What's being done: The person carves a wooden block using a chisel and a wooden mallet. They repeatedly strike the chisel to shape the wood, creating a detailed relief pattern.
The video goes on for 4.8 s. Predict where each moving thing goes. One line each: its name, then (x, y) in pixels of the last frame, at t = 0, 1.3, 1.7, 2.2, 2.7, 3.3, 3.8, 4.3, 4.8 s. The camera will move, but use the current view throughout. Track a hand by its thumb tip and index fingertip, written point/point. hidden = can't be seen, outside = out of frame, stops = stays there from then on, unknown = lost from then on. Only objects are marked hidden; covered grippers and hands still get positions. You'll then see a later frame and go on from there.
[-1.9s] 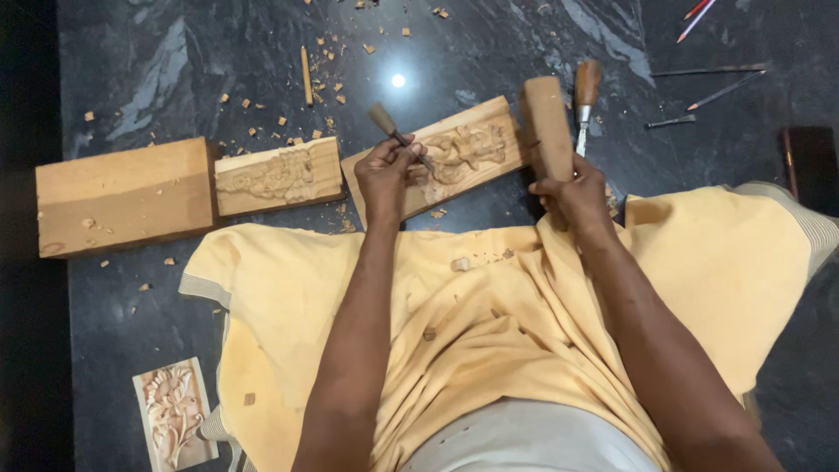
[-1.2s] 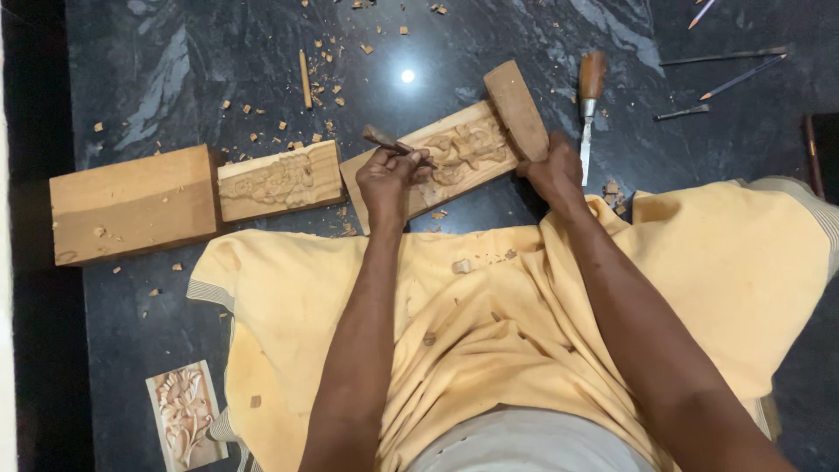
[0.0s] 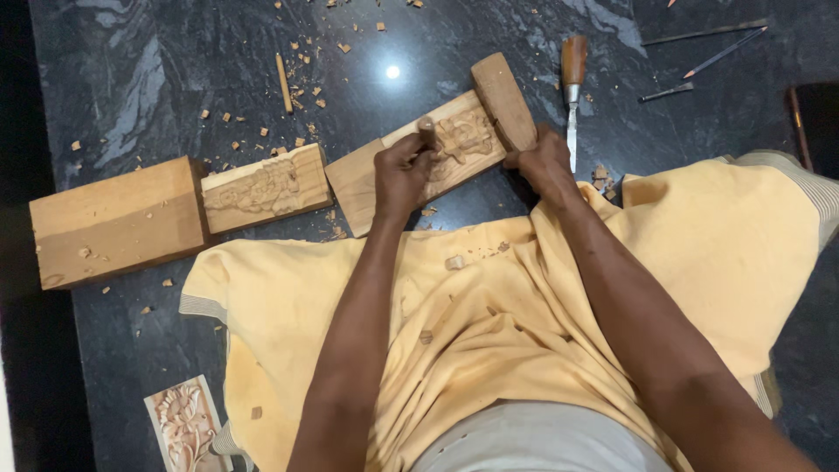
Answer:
wooden mallet: (507, 108) (570, 116) (472, 108) (534, 114) (538, 110) (542, 111) (508, 96) (469, 146) (530, 107)
small chisel with dark wooden handle: (429, 138) (416, 131) (430, 139) (407, 130) (428, 134) (420, 126) (435, 138) (413, 131) (388, 123)
left hand: (431, 152)/(435, 136) (426, 147)/(431, 137) (430, 156)/(436, 146) (417, 144)/(420, 133) (430, 151)/(438, 144) (430, 145)/(433, 136) (433, 153)/(440, 144) (432, 161)/(441, 144) (408, 129)/(409, 123)
right hand: (504, 161)/(523, 136) (549, 184)/(568, 152) (513, 153)/(518, 88) (535, 176)/(567, 116) (536, 173)/(568, 113) (538, 173)/(568, 117) (518, 156)/(547, 87) (512, 177)/(497, 129) (524, 169)/(572, 92)

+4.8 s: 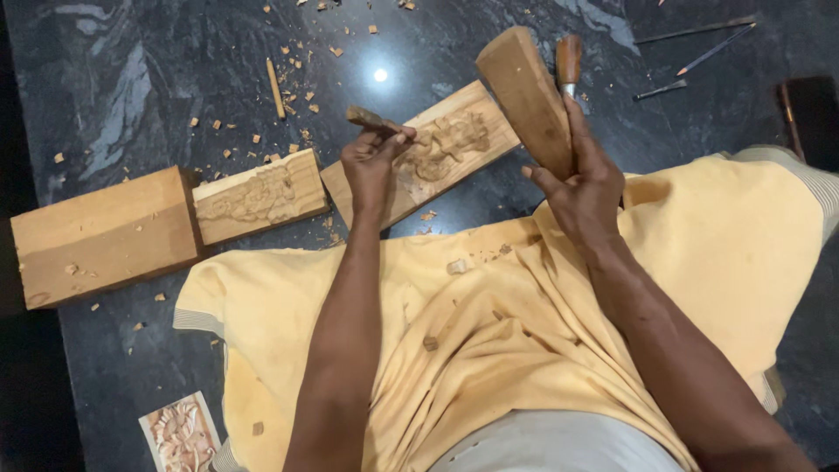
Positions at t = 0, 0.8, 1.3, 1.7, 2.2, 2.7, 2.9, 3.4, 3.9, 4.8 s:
wooden mallet: (530, 108) (522, 112) (490, 131) (537, 106) (526, 105) (495, 117) (538, 103) (499, 102) (537, 89) (530, 125)
small chisel with dark wooden handle: (384, 127) (422, 134) (448, 144) (415, 129) (431, 130) (450, 129) (349, 107) (286, 105) (361, 114) (419, 112)
left hand: (404, 133)/(405, 127) (429, 149)/(437, 139) (434, 157)/(445, 140) (424, 141)/(428, 131) (431, 147)/(440, 140) (437, 147)/(447, 136) (353, 104)/(359, 93) (314, 106)/(308, 100) (384, 119)/(379, 115) (426, 133)/(428, 129)
right hand: (524, 171)/(571, 91) (520, 175)/(561, 98) (518, 175)/(525, 116) (527, 169)/(575, 93) (523, 172)/(567, 96) (519, 179)/(536, 111) (523, 157)/(551, 126) (504, 151)/(526, 117) (525, 136)/(545, 107) (520, 169)/(531, 144)

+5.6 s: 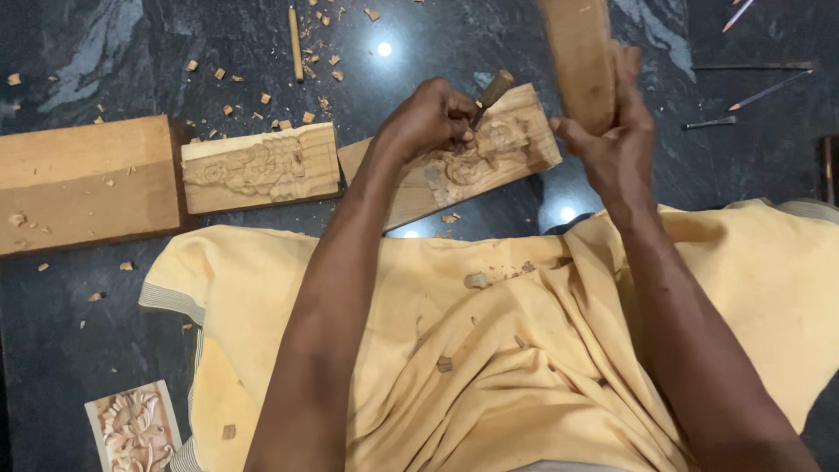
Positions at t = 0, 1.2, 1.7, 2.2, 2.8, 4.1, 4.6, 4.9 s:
wooden mallet: (582, 66) (573, 99) (578, 95) (581, 95) (550, 86) (571, 78) (568, 77) (557, 89)
small chisel with dark wooden handle: (481, 109) (465, 93) (471, 101) (475, 101) (477, 111) (482, 111) (487, 113) (489, 112)
right hand: (555, 124)/(606, 36) (559, 158)/(607, 79) (558, 156)/(608, 83) (559, 154)/(611, 82) (560, 138)/(589, 62) (552, 139)/(595, 61) (557, 147)/(592, 70) (564, 139)/(596, 65)

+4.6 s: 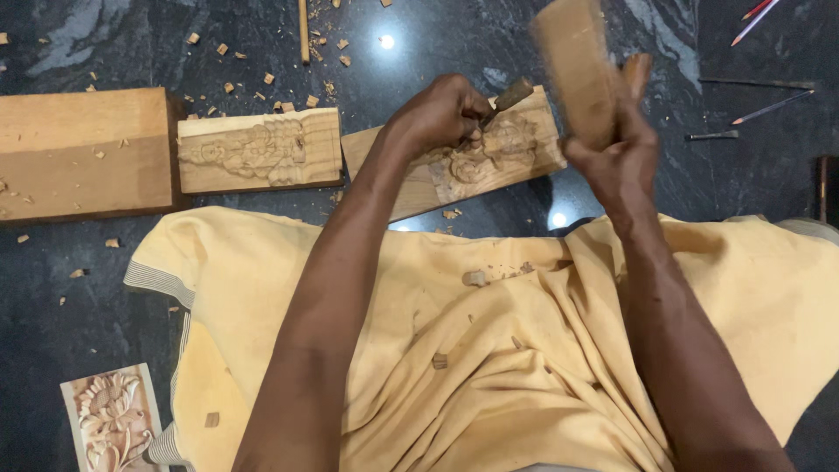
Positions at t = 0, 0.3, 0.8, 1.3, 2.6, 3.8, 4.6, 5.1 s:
wooden mallet: (579, 79) (567, 90) (573, 85) (578, 87) (591, 77) (610, 86) (586, 95) (613, 106)
small chisel with dark wooden handle: (494, 110) (497, 109) (491, 114) (488, 117) (483, 115) (482, 109) (493, 124) (454, 94)
left hand: (479, 127)/(493, 122) (475, 125)/(496, 113) (474, 127)/(491, 121) (478, 131)/(487, 132) (475, 133)/(488, 127) (476, 126)/(485, 125) (478, 141)/(491, 140) (451, 113)/(463, 110)
right hand: (563, 149)/(604, 74) (570, 141)/(608, 69) (566, 145)/(607, 69) (567, 145)/(615, 67) (572, 135)/(615, 68) (579, 143)/(644, 70) (566, 159)/(614, 84) (579, 163)/(634, 99)

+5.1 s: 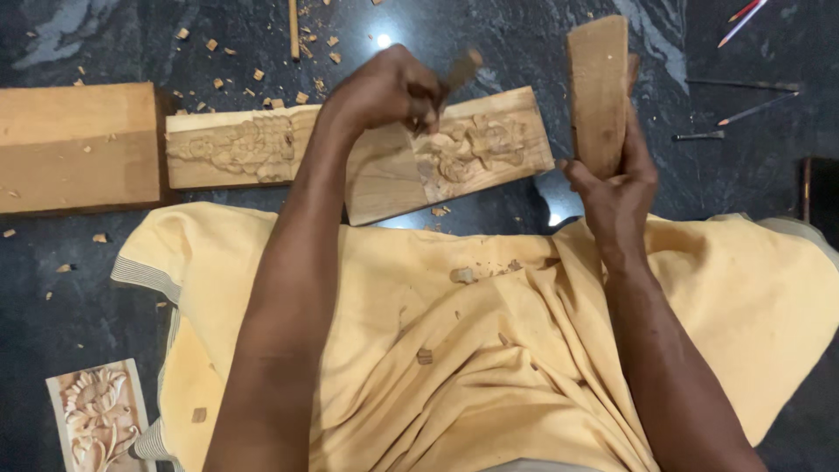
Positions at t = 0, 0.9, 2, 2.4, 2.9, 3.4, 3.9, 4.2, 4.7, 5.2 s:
wooden mallet: (599, 105) (582, 106) (573, 109) (572, 110) (553, 111) (565, 108) (591, 102) (578, 106) (570, 89) (543, 99)
small chisel with dark wooden handle: (443, 92) (474, 107) (477, 112) (479, 111) (481, 126) (478, 127) (465, 103) (469, 106) (472, 114) (470, 118)
left hand: (441, 111)/(453, 108) (469, 128)/(475, 126) (468, 135)/(475, 131) (468, 134)/(480, 129) (454, 139)/(476, 135) (455, 144)/(471, 142) (460, 125)/(469, 123) (463, 127)/(471, 126) (461, 134)/(469, 138) (451, 136)/(463, 137)
right hand: (566, 162)/(620, 99) (555, 168)/(608, 101) (548, 171)/(599, 104) (547, 173)/(596, 104) (550, 170)/(599, 107) (546, 174)/(591, 110) (556, 164)/(619, 100) (550, 169)/(609, 100) (553, 150)/(612, 87) (548, 147)/(591, 82)

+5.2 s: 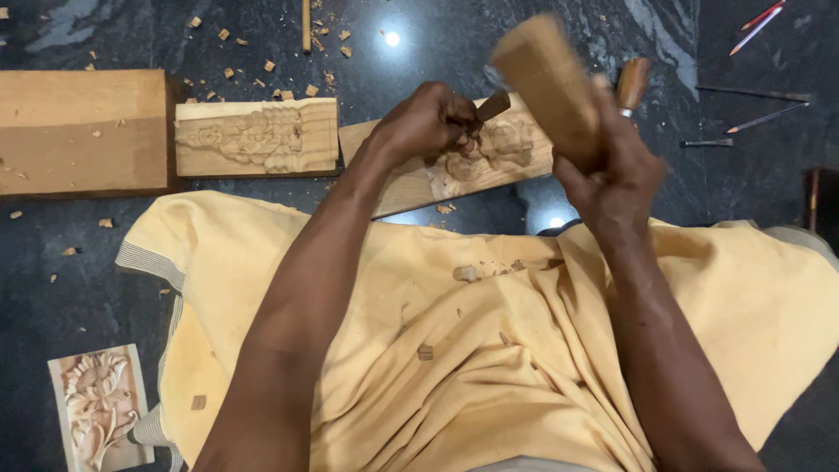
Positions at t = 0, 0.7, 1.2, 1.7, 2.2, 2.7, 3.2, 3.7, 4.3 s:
wooden mallet: (553, 100) (586, 88) (522, 61) (556, 89) (571, 52) (562, 122) (619, 147) (602, 169) (597, 170)
small chisel with dark wooden handle: (478, 117) (411, 24) (384, 220) (420, 122) (402, 77) (362, 77) (440, 61) (492, 106) (494, 111)
relief-carved wooden plank with one plain end: (448, 153) (448, 153) (449, 154) (467, 123) (471, 100) (455, 143) (452, 157) stops
left hand: (459, 134)/(471, 136) (440, 53)/(443, 38) (388, 229)/(394, 230) (427, 133)/(431, 133) (400, 81)/(412, 88) (372, 86)/(376, 79) (448, 81)/(453, 65) (483, 128)/(489, 126) (482, 134)/(488, 132)
right hand: (557, 148)/(603, 84) (563, 141)/(597, 104) (519, 117)/(547, 83) (550, 137)/(579, 108) (536, 95)/(578, 61) (536, 159)/(569, 135) (580, 182)/(597, 171) (563, 191)/(578, 183) (561, 193)/(578, 183)

